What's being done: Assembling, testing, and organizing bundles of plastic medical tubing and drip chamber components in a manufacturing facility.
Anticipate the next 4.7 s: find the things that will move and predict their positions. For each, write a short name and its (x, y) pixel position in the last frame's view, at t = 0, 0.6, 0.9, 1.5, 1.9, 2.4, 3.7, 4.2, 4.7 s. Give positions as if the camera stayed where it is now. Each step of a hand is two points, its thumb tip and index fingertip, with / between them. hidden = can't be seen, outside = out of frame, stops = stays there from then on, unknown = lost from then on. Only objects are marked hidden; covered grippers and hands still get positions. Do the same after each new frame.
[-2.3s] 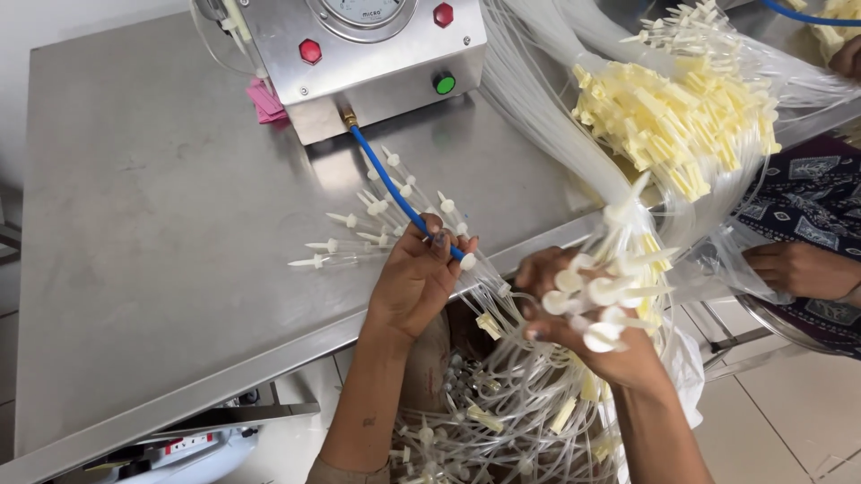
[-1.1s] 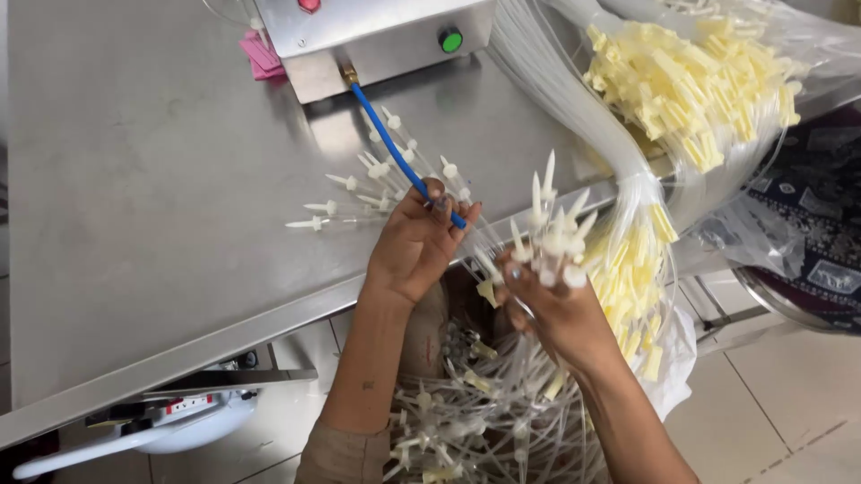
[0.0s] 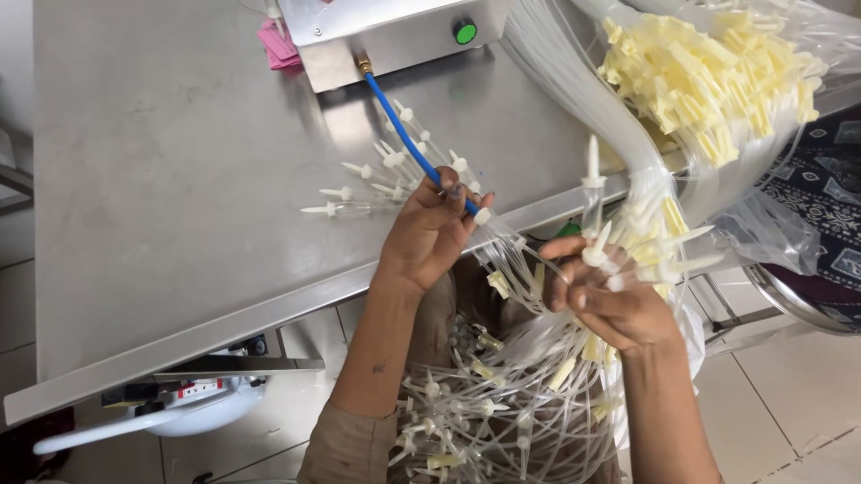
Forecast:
bunch of clear tubes with white-spiked drip chambers: (612, 258) (617, 250) (590, 243) (544, 233) (548, 222) (531, 209) (600, 288) (528, 233) (584, 262)
left hand: (464, 196)/(447, 189) (467, 204)/(450, 195) (465, 201)/(451, 194) (470, 205)/(452, 199) (471, 208)/(452, 203) stops
right hand: (570, 297)/(551, 257) (557, 274)/(552, 266) (541, 270)/(542, 264) (518, 251)/(508, 235) (521, 249)/(515, 234) (513, 223)/(493, 215) (571, 305)/(552, 288) (506, 249)/(497, 237) (547, 295)/(540, 278)

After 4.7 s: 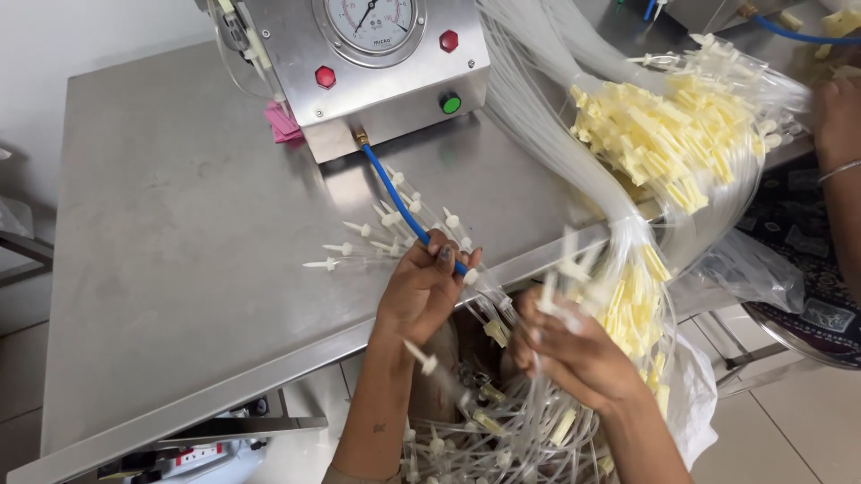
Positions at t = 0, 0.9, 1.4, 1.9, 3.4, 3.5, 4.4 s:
bunch of clear tubes with white-spiked drip chambers: (562, 296) (571, 286) (580, 329) (523, 286) (590, 311) (590, 309) (563, 318)
right hand: (530, 329)/(523, 314) (512, 312)/(527, 306) (516, 331)/(519, 322) (501, 304)/(494, 283) (531, 324)/(545, 309) (530, 323)/(545, 308) (549, 351)/(528, 328)

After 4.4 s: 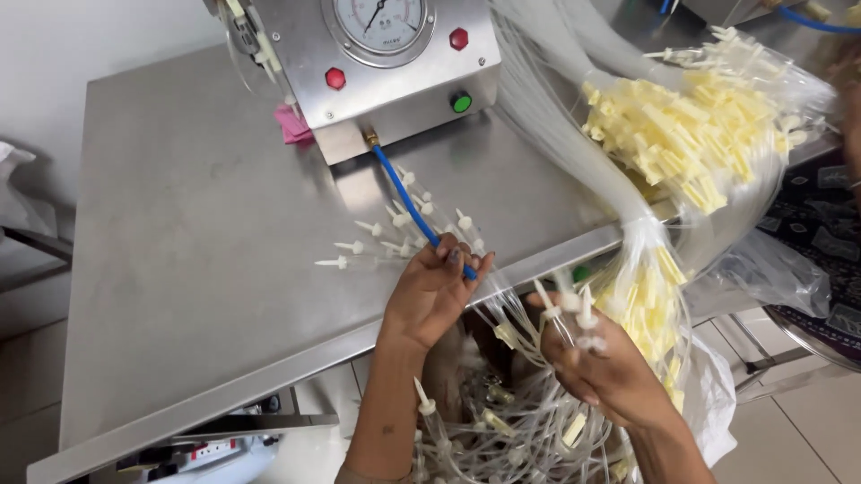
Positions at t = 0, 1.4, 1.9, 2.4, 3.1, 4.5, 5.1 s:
bunch of clear tubes with white-spiked drip chambers: (570, 320) (540, 288) (531, 283) (517, 252) (575, 294) (518, 281) (571, 320)
right hand: (555, 353)/(535, 330) (520, 313)/(508, 300) (503, 300)/(506, 290) (493, 265)/(484, 269) (543, 321)/(543, 308) (492, 291)/(489, 285) (553, 347)/(543, 324)

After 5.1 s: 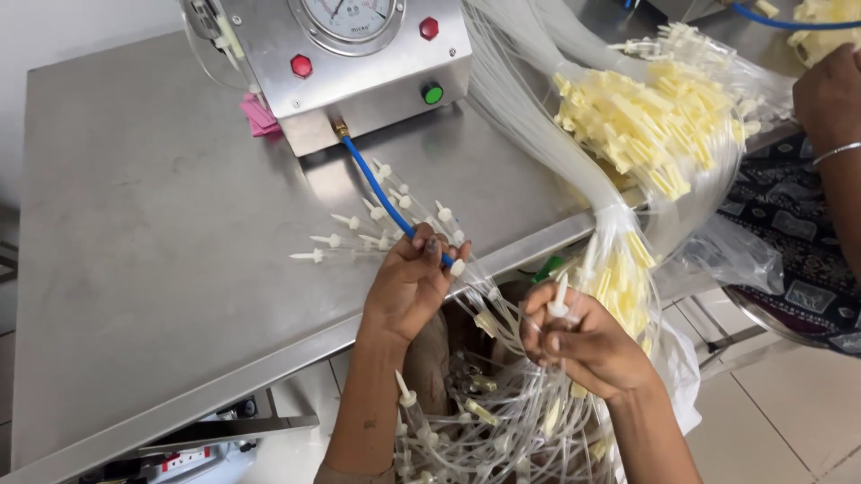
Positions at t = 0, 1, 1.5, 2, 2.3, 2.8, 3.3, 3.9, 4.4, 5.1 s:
blue air hose: (385, 202) (385, 202) (390, 201) (440, 184) (440, 181) (439, 186) (419, 192) (421, 199) (412, 194) (395, 202)
bunch of clear tubes with white-spiked drip chambers: (558, 313) (568, 313) (488, 264) (498, 233) (578, 277) (557, 275) (556, 281) (532, 295) (505, 318) (479, 283)
left hand: (441, 245)/(420, 249) (443, 251)/(423, 248) (443, 246)/(422, 253) (445, 246)/(437, 234) (443, 239)/(426, 243) (448, 250)/(427, 250) (448, 255)/(424, 254) (451, 253)/(428, 256) (448, 251)/(427, 252) (445, 251)/(421, 256)
right hand: (541, 341)/(530, 318) (541, 339)/(541, 325) (473, 285)/(478, 253) (488, 248)/(485, 243) (549, 324)/(535, 302) (518, 302)/(524, 299) (519, 313)/(513, 300) (505, 316)/(507, 322) (505, 318)/(505, 310) (476, 265)/(462, 291)

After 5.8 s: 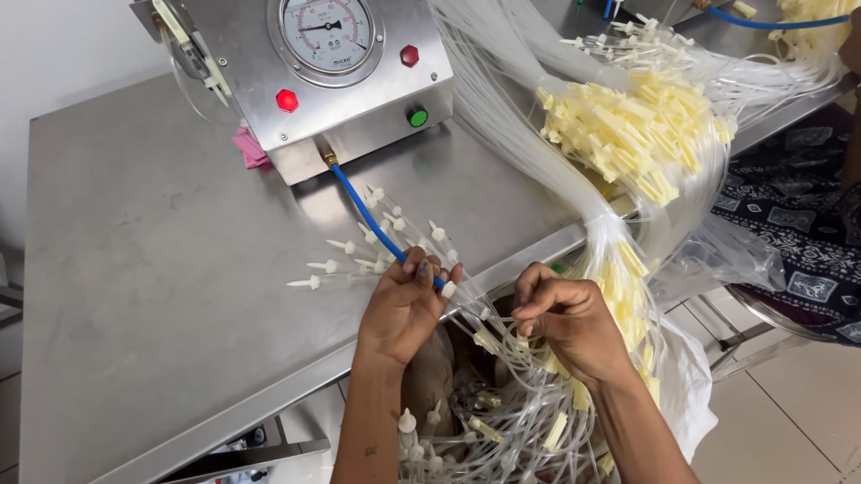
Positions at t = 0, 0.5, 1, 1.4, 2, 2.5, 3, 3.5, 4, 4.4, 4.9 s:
blue air hose: (373, 226) (372, 225) (363, 231) (368, 225) (368, 225) (368, 225) (368, 225) (368, 225) (368, 225) (393, 256) (365, 263)
bunch of clear tubes with white-spiked drip chambers: (379, 247) (379, 247) (379, 247) (402, 263) (452, 254) (499, 248) (603, 283) (544, 374) (564, 409) (518, 316) (491, 314)
left hand: (432, 267)/(411, 274) (435, 269)/(412, 274) (398, 268)/(424, 252) (499, 337)/(489, 320) (480, 284)/(501, 310) (543, 367)/(549, 389) (578, 449)/(554, 338) (519, 383)/(548, 328) (370, 263)/(373, 258) (417, 294)/(418, 279) (406, 298)/(401, 290)
right hand: (517, 324)/(523, 317) (509, 310)/(514, 309) (536, 334)/(516, 325) (476, 395)/(467, 361) (520, 388)/(497, 351) (514, 324)/(513, 337) (584, 343)/(572, 323) (515, 424)/(513, 353) (607, 456)/(548, 423) (511, 360)/(512, 326) (460, 347)/(456, 331)

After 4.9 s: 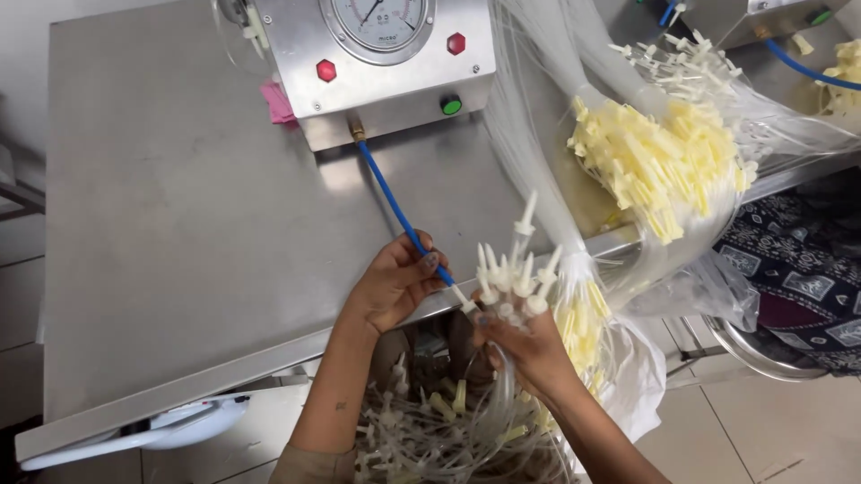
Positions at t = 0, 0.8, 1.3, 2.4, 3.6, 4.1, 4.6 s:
blue air hose: (400, 215) (422, 200) (400, 207) stops
bunch of clear tubes with white-spiked drip chambers: (511, 285) (535, 266) (569, 307) (497, 301) (557, 301) (529, 278) (552, 292)
right hand: (481, 314)/(478, 298) (508, 294)/(502, 270) (508, 346)/(521, 311) (477, 328)/(457, 322) (514, 349)/(516, 315) (487, 318)/(493, 283) (516, 336)/(514, 306)

